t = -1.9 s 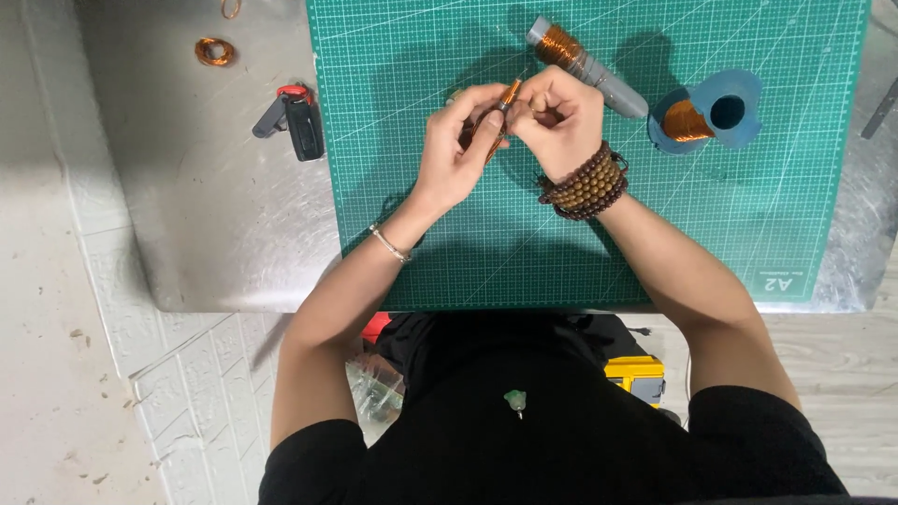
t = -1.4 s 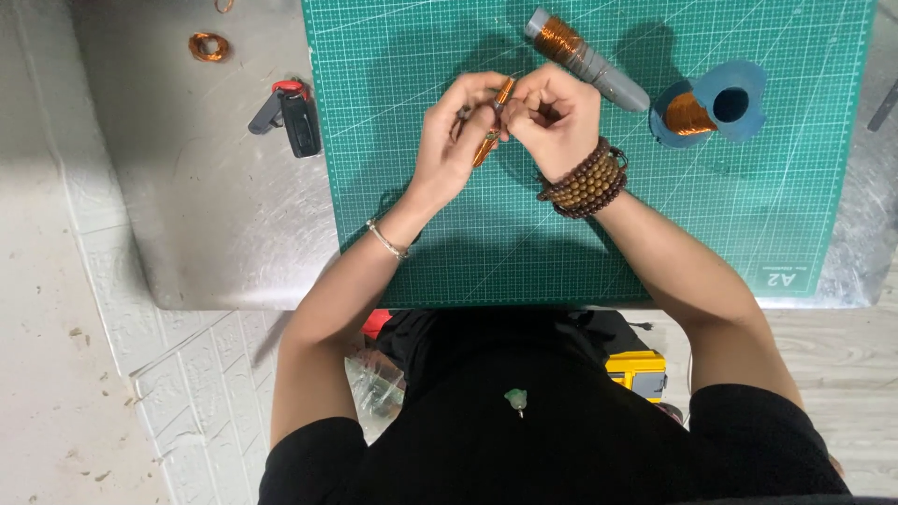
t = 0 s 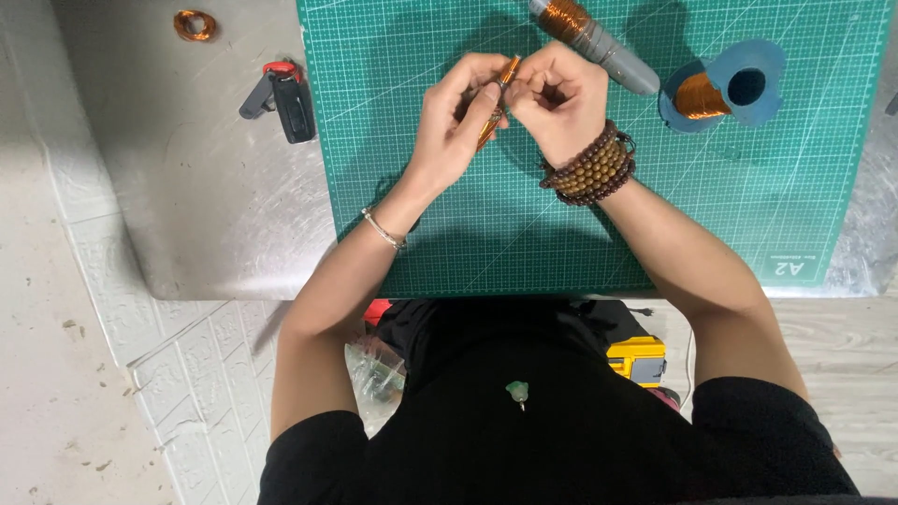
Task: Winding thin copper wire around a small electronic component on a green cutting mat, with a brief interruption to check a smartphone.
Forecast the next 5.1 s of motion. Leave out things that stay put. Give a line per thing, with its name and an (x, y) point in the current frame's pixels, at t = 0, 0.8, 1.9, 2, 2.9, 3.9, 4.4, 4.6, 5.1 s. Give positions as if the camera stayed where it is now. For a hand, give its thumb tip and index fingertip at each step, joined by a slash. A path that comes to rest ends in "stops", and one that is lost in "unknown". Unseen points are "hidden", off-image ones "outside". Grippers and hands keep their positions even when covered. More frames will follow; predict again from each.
left hand: (497, 87)/(510, 68) (502, 89)/(509, 70) (499, 88)/(504, 75) (499, 95)/(505, 73) (513, 100)/(512, 66) (491, 86)/(506, 59) (510, 94)/(510, 68) stops

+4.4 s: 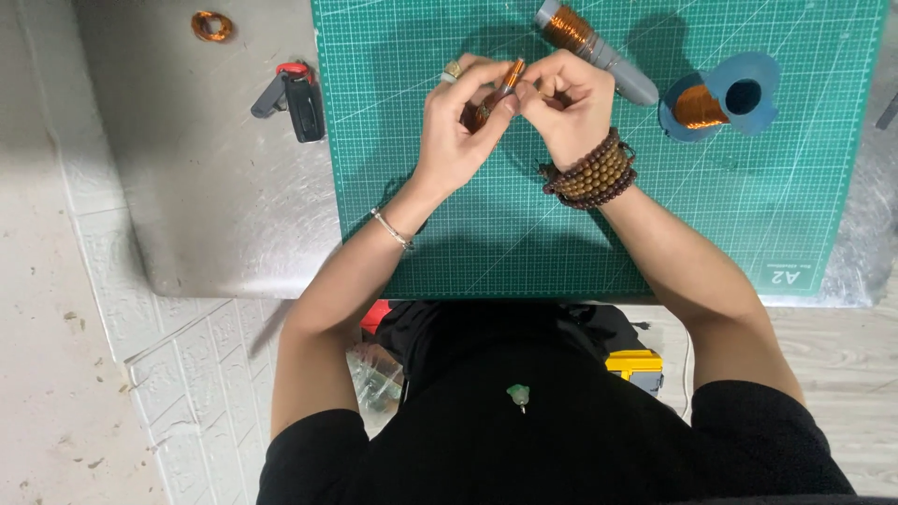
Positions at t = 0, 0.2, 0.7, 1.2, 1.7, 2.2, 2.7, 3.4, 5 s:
left hand: (517, 97)/(517, 72) (508, 94)/(517, 64) (514, 97)/(518, 67) (502, 90)/(518, 63) (507, 96)/(514, 64) (501, 89)/(513, 68) (510, 100)/(515, 71) (511, 93)/(517, 65) (508, 94)/(525, 91)

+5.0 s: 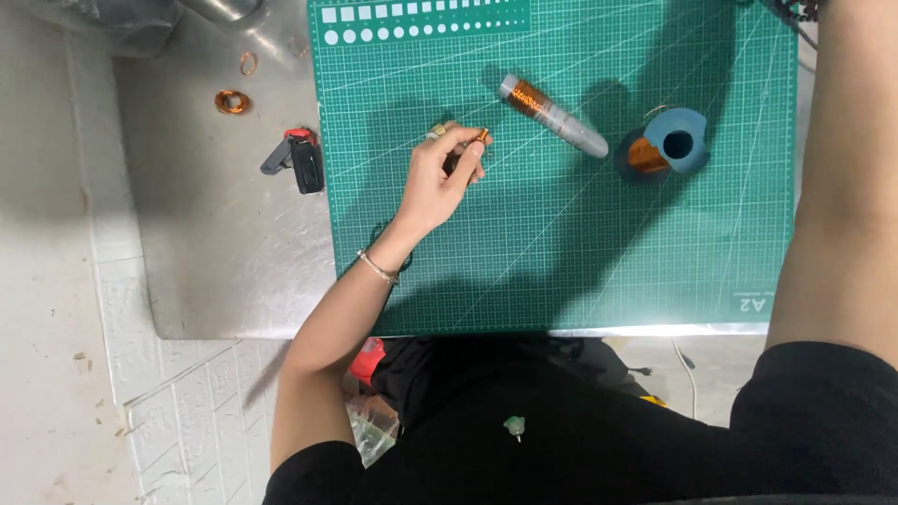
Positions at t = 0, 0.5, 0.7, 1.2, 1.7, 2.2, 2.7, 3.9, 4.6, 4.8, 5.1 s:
small copper-wound component: (469, 150) (468, 153) (466, 152) (464, 151) (464, 150) (463, 148) (452, 156) (447, 160) (462, 150) (452, 155) (451, 157)
black smartphone: hidden hidden hidden (686, 53) (610, 76) (562, 78) (518, 79) (496, 75) (523, 109) (514, 107) (512, 108)
left hand: (477, 146)/(490, 142) (475, 146)/(491, 141) (475, 143)/(489, 138) (474, 141)/(485, 139) (476, 140)/(488, 139) (476, 140)/(486, 140) (475, 144)/(482, 148) (472, 149)/(477, 171) (480, 141)/(489, 144) stops

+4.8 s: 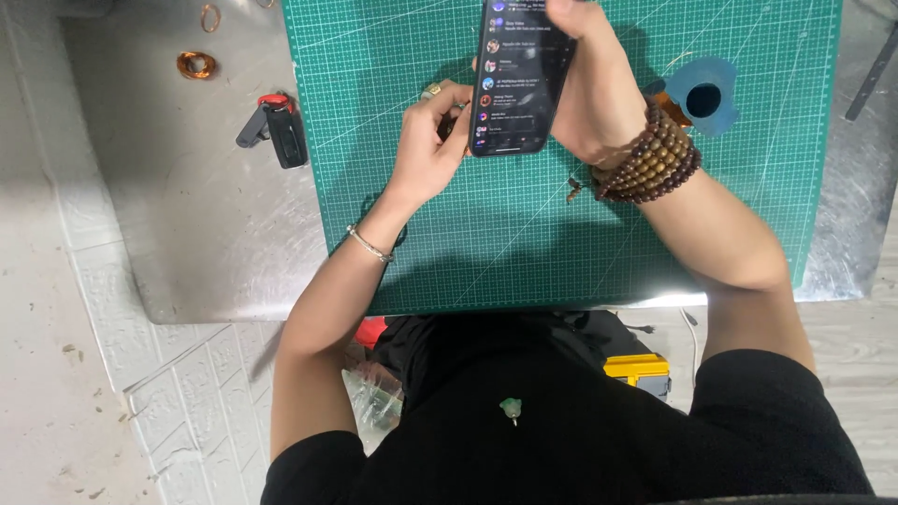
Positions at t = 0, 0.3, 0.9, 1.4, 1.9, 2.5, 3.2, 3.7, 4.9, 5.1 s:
black smartphone: (522, 65) (520, 65) (507, 67) (540, 60) (548, 63) (552, 53) (559, 67) (563, 72) stops
left hand: (478, 104)/(491, 107) (478, 105)/(491, 110) (478, 105)/(494, 85) (475, 112)/(484, 107) stops
right hand: (551, 9)/(507, 9) (536, 40)/(516, 15) (568, 27)/(513, 14) (559, 105)/(565, 2) (571, 105)/(580, 6) (569, 103)/outside (577, 119)/(588, 9) (578, 116)/(596, 8) (589, 113)/(605, 5) (597, 109)/(604, 7)

